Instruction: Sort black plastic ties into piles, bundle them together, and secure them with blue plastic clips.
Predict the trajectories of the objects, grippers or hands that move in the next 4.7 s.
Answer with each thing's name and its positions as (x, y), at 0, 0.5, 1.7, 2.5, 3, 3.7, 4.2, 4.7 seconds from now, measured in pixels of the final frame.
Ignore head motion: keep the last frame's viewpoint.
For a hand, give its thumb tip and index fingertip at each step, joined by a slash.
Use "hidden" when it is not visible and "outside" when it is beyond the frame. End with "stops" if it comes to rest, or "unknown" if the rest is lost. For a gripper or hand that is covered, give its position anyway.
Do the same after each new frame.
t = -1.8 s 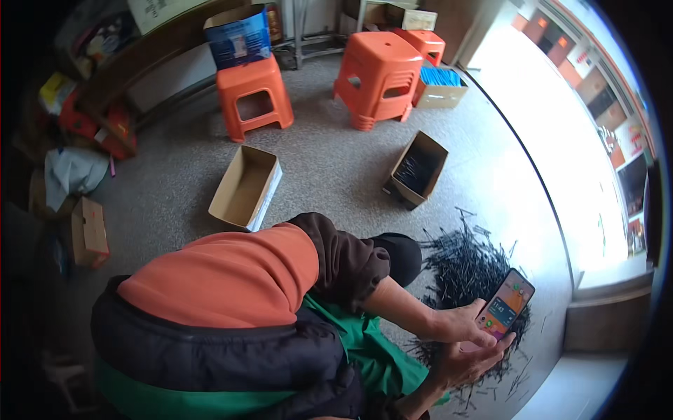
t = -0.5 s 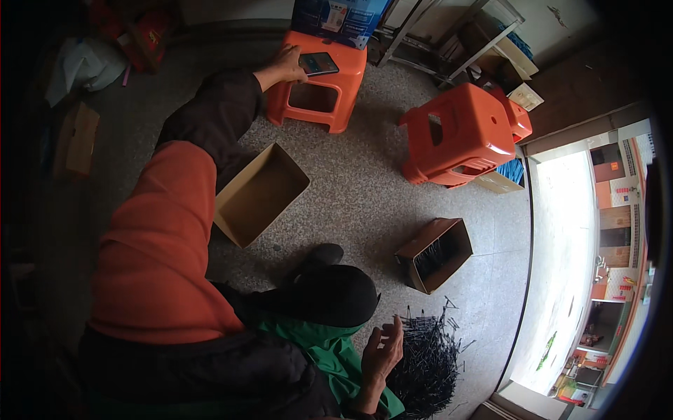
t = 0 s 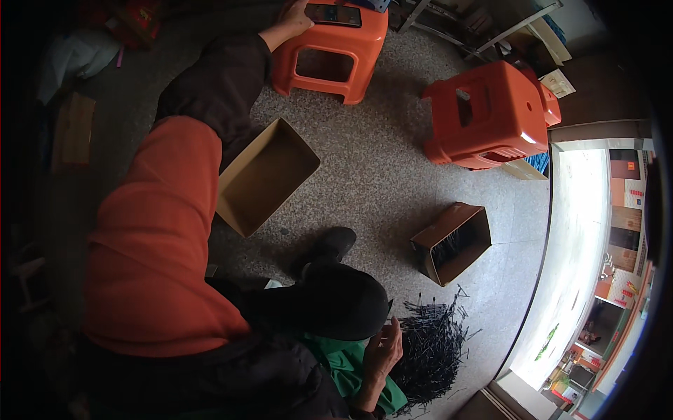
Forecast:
bundle of black plastic ties: hidden hidden hidden hidden hidden (332, 354) (345, 365) (338, 364)
left hand: (311, 23)/outside (271, 131)/(262, 108) (354, 404)/(361, 394) (344, 406)/(351, 400) stops
right hand: (380, 332)/(396, 319) (371, 384)/(381, 378) (369, 349)/(374, 345) (333, 337)/(343, 332) (328, 335)/(331, 334) (336, 353)/(334, 353) (344, 365)/(346, 365) (336, 360)/(338, 361)

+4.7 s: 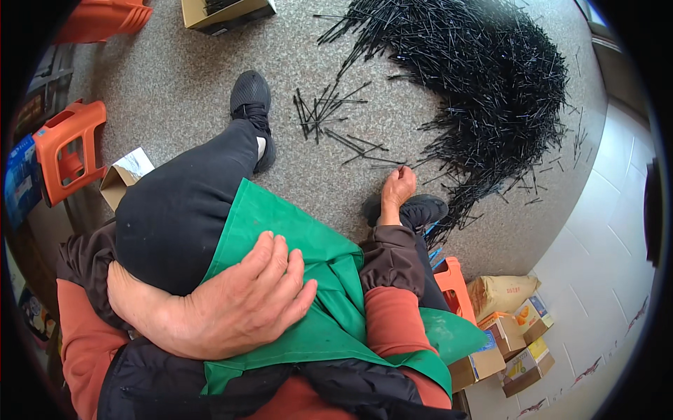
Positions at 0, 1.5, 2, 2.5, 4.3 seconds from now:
bundle of black plastic ties: (405, 169) (347, 146) (386, 159) (351, 133) (343, 140)
right hand: (397, 169)/(399, 167) (343, 151)/(350, 147) (381, 148)/(379, 158) (343, 126)/(343, 131) (343, 139)/(341, 138)

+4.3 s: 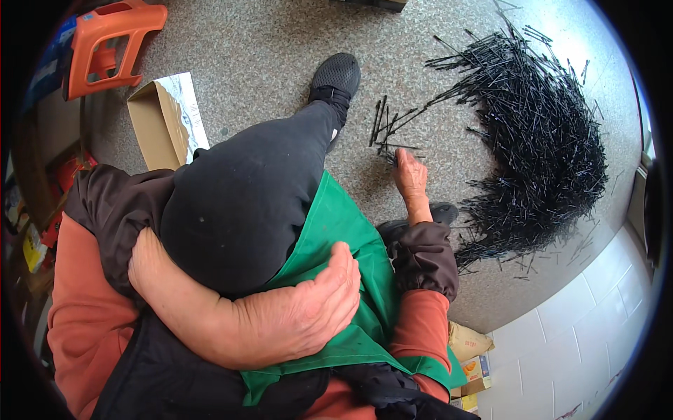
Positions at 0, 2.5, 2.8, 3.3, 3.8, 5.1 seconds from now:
bundle of black plastic ties: (400, 160) (403, 164) (387, 136) (392, 125) (462, 114) (429, 132)
right hand: (401, 159)/(399, 157) (401, 162)/(402, 159) (384, 135)/(387, 130) (382, 121)/(392, 121) (452, 100)/(460, 110) (418, 121)/(426, 131)

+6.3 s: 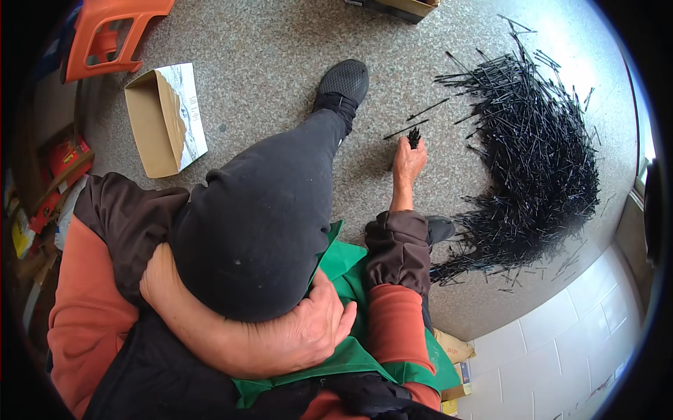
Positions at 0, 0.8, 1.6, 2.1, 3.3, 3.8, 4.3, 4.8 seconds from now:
bundle of black plastic ties: (412, 147) (427, 124) (422, 150) (415, 163) (404, 163) (432, 128) (402, 136) (469, 74)
left hand: (313, 337)/(343, 306) (308, 322)/(336, 294) (311, 328)/(341, 294) (320, 341)/(351, 313) unknown
right hand: (403, 138)/(408, 141) (418, 121)/(426, 119) (413, 140)/(420, 149) (404, 153)/(411, 158) (394, 155)/(404, 161) (427, 123)/(429, 118) (396, 129)/(394, 126) (461, 75)/(472, 76)

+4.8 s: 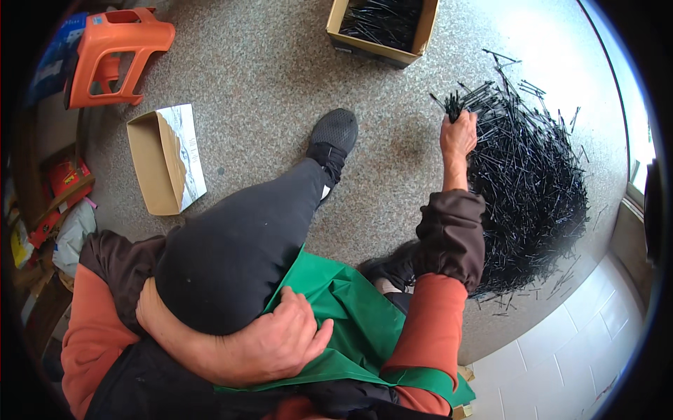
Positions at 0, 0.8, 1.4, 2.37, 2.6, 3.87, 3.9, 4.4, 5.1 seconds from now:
bundle of black plastic ties: (455, 115) (399, 195) (401, 170) (382, 192) (421, 192) (374, 99) (374, 74) hidden hidden
left hand: (303, 349)/(324, 320) (300, 364)/(328, 337) (317, 365)/(341, 341) (317, 372)/(345, 349) (342, 351)/(414, 321) (354, 116)/(358, 102) (356, 92)/(364, 74) (347, 33)/(366, 12) (494, 155)/(490, 109)
right hand: (448, 116)/(458, 116) (392, 192)/(403, 184) (400, 168)/(402, 166) (376, 189)/(381, 193) (406, 184)/(401, 184) (427, 119)/(413, 109) (436, 118)/(426, 109) (435, 153)/(439, 151) (444, 232)/(474, 214)

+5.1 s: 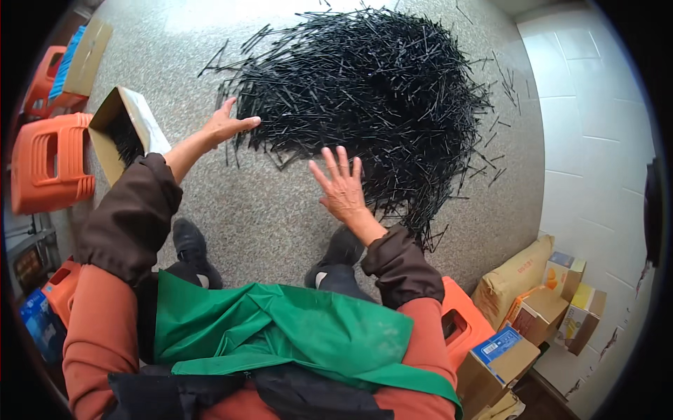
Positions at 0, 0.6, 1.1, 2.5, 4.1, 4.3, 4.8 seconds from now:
large pile of black plastic ties: (368, 100) (400, 107) (494, 83) hidden (581, 104) (581, 104) hidden
left hand: (256, 120)/(233, 99) (364, 69)/(326, 54) (501, 82)/(491, 62) (310, 156)/(316, 126) unknown
right hand: (321, 200)/(311, 164) (352, 147)/(347, 130) (489, 127)/(491, 115) (373, 304)/(391, 304) (156, 389)/(155, 390) outside (380, 397)/(379, 392)

